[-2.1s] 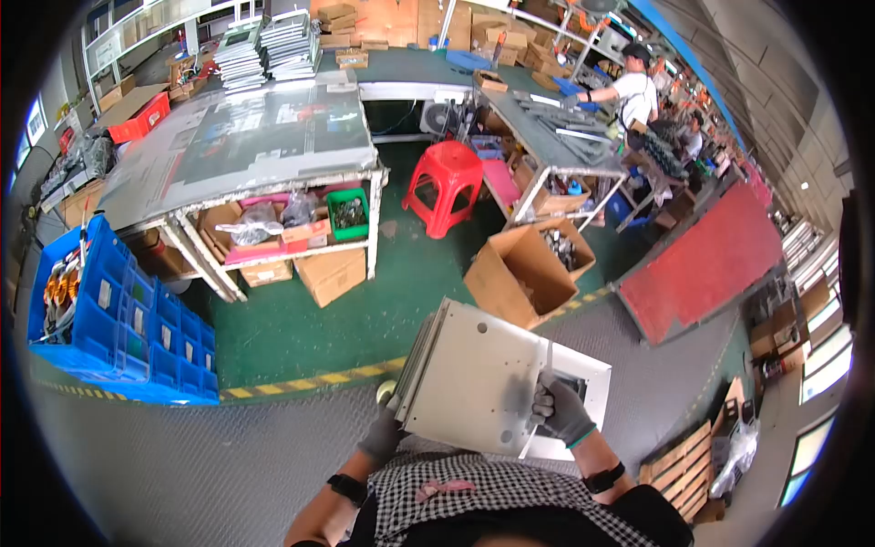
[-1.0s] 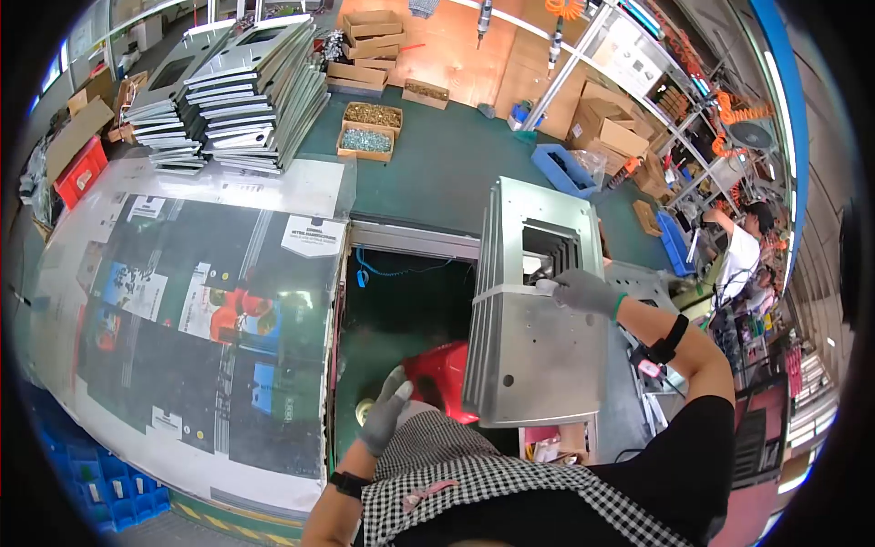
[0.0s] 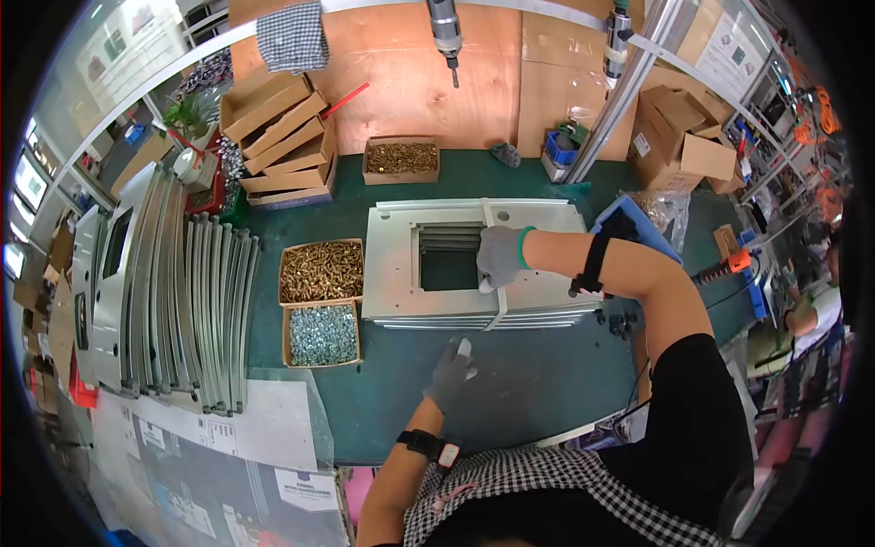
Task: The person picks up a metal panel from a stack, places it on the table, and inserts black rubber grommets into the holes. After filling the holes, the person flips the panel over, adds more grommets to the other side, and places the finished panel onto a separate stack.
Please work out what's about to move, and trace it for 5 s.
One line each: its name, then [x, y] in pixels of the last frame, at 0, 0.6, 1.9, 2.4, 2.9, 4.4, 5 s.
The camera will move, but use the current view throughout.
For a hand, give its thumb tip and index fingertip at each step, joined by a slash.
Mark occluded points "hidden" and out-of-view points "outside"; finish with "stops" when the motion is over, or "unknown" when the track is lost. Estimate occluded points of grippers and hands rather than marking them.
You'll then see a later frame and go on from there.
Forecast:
metal panel with square cutout: [476, 257] [494, 242] stops
white packing strap: [492, 280] [452, 275] [452, 275] [452, 275] [452, 275] [476, 291] [486, 285]
pink utility knife: hidden hidden hidden hidden hidden [525, 261] [499, 302]
red plastic stool: hidden [532, 497] hidden [521, 457] [521, 457] hidden hidden
left hand: [469, 343]/[460, 340] [469, 383]/[462, 358] [475, 385]/[461, 361] [472, 387]/[467, 366] [466, 382]/[466, 362] [498, 258]/[483, 259] [501, 259]/[488, 257]
right hand: [492, 289]/[505, 269] [583, 445]/[583, 451] [544, 444]/[540, 448] [573, 458]/[572, 460] [592, 454]/[596, 453] [536, 274]/[530, 255] [505, 274]/[503, 262]

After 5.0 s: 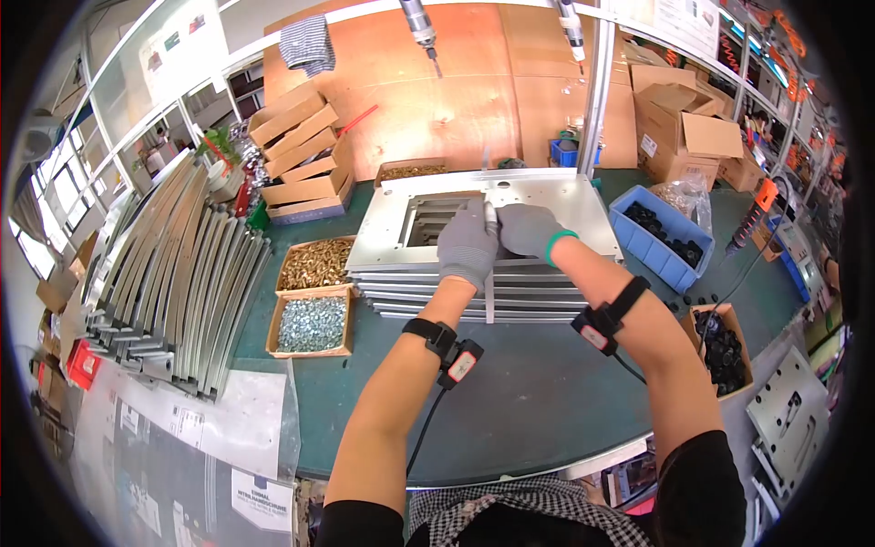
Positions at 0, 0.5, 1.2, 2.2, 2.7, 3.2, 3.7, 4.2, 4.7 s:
white packing strap: [489, 267] [481, 359] [491, 367] [513, 347] [500, 285] [515, 359] [624, 482] outside hidden
pink utility knife: [501, 272] [488, 317] [516, 329] hidden hidden hidden hidden [675, 490] [675, 490]
left hand: [489, 206]/[479, 214] [461, 374]/[478, 383] [457, 385]/[469, 393] [507, 353]/[515, 360] [485, 330]/[480, 317] [481, 318]/[485, 307] [480, 319]/[486, 306] [462, 294]/[465, 278] [448, 308]/[451, 288]
right hand: [500, 232]/[500, 226] [500, 324]/[498, 315] [529, 340]/[525, 334] [536, 392]/[544, 352] [520, 297]/[510, 309] [541, 389]/[532, 384] unknown

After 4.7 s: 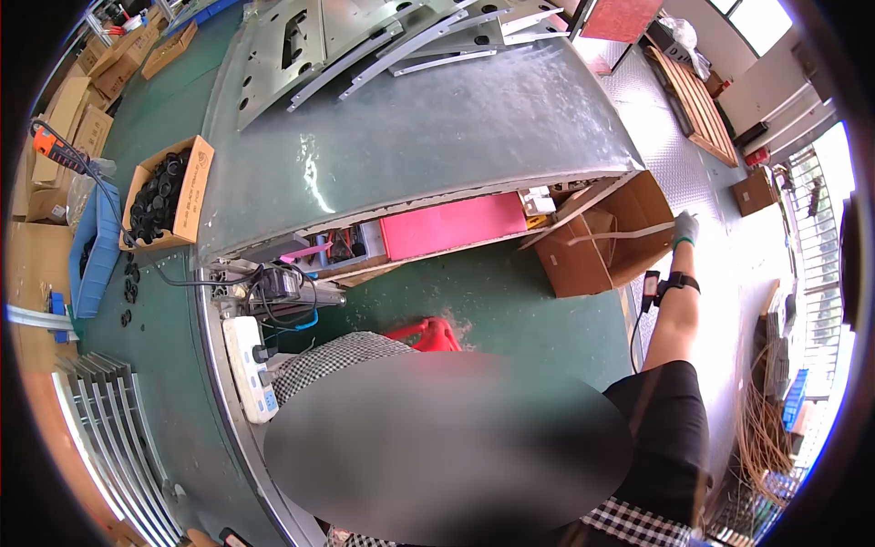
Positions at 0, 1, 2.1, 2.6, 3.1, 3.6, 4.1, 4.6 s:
blue bin of grommets: [93, 250] [93, 250] [93, 255] [88, 252] [87, 231] stops
handful of black grommets: hidden hidden hidden hidden hidden [79, 243] [102, 320] [123, 324]
left hand: [174, 484]/[163, 477] [155, 512]/[146, 503] outside outside outside [118, 513]/[110, 513] [125, 497]/[111, 494] unknown
right hand: [683, 213]/[675, 220] [411, 332]/[423, 332] [99, 290]/[95, 286] [96, 279]/[92, 278] [78, 269]/[70, 248] [82, 250]/[76, 247] [106, 322]/[101, 327] [70, 361]/[44, 340]

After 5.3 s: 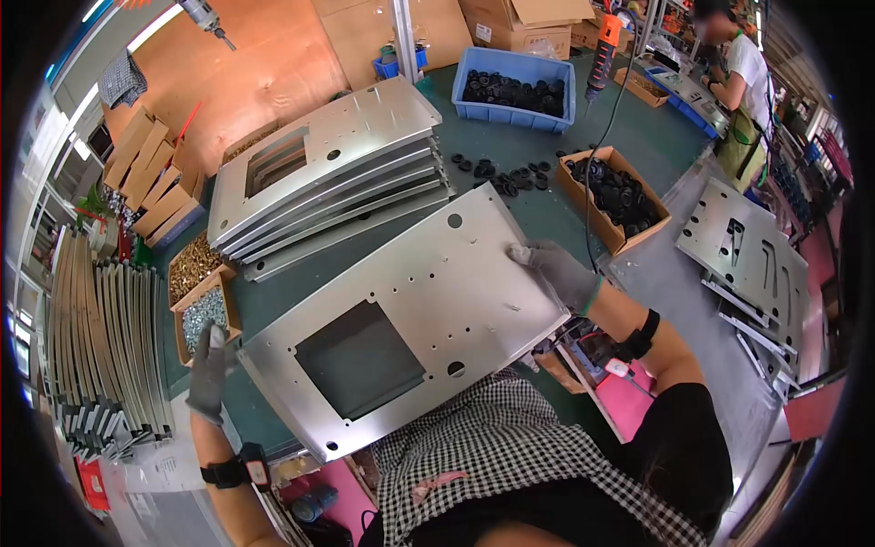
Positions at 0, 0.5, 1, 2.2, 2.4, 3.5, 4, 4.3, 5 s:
metal panel with square cutout: [407, 321] [402, 328] [409, 328] [409, 328] [411, 330] [411, 343] stops
black rubber grommet: hidden hidden hidden [450, 337] [452, 344] [452, 370] stops
black rubber grommet: hidden hidden hidden hidden hidden [474, 188] [464, 242] stops
left hand: [213, 330]/[215, 322] [268, 343]/[287, 338] [281, 354]/[290, 339] [283, 358]/[289, 342] [285, 359]/[290, 341] [277, 365]/[281, 347] [279, 359]/[283, 344] [279, 362]/[278, 347] [278, 365]/[278, 349]
right hand: [511, 248]/[501, 262] [566, 188]/[559, 194] [618, 171]/[618, 168] [460, 346]/[449, 330] [468, 350]/[451, 337] [478, 193]/[475, 189] [471, 242]/[465, 238] [471, 243]/[465, 238] [477, 246]/[465, 222]

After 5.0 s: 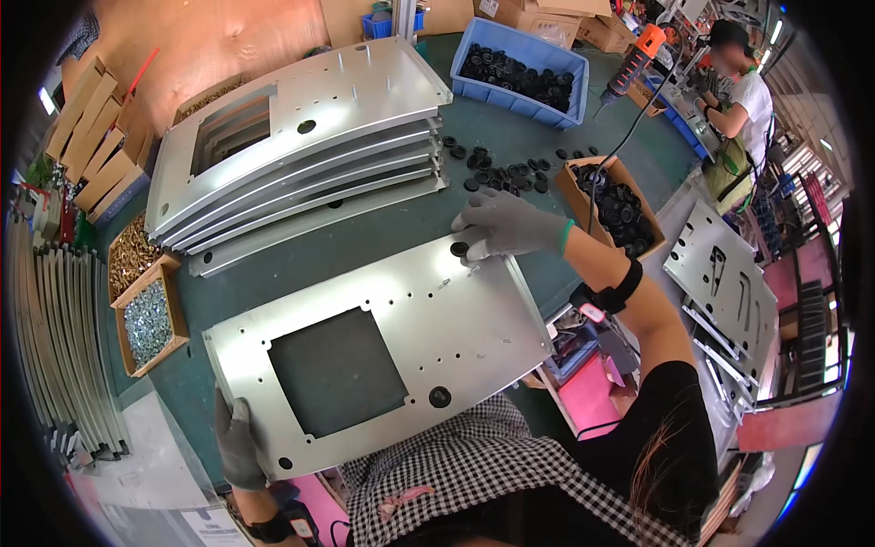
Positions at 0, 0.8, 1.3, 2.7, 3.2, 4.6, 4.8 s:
metal panel with square cutout: [380, 353] [390, 359] [392, 360] [382, 327] [374, 325] [210, 532] [214, 540]
black rubber grommet: [439, 397] [442, 413] [442, 413] hidden hidden [238, 518] [236, 537]
black rubber grommet: [459, 249] [480, 269] [476, 268] [492, 238] [479, 253] [142, 444] [152, 475]
black rubber grommet: hidden hidden hidden [347, 375] [304, 415] outside hidden
left hand: [238, 396]/[234, 370] [239, 401]/[238, 376] [243, 400]/[244, 375] [261, 370]/[274, 329] [264, 370]/[272, 330] outside outside
right hand: [471, 254]/[458, 223] [493, 278]/[480, 264] [484, 277]/[483, 265] [353, 386]/[332, 372] [312, 424]/[303, 411] [330, 235]/[327, 220] [300, 156]/[289, 121]

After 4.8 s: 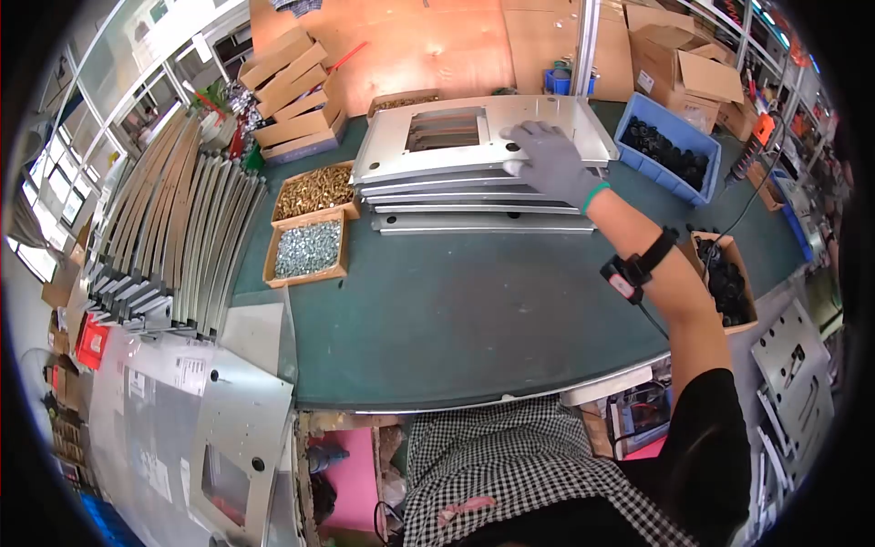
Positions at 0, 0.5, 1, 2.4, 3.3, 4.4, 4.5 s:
metal panel with square cutout: [239, 451] [266, 389] stops
metal panel with square cutout: [481, 133] [487, 129] [502, 303] [499, 329] [501, 334] [496, 350] [499, 351]
black rubber grommet: [257, 464] hidden hidden hidden [295, 440] hidden hidden
black rubber grommet: hidden hidden hidden [651, 283] [553, 353] [540, 396] [542, 394]
left hand: [208, 529]/[209, 524] [196, 345]/[187, 327] [367, 297]/[384, 291] [396, 319]/[403, 308] [391, 314]/[398, 308] stops
right hand: [510, 165]/[507, 137] [461, 152]/[473, 134] [506, 388]/[505, 350] [658, 282]/[654, 273] [564, 362]/[554, 352] [645, 247]/[650, 247] [643, 249]/[644, 244]

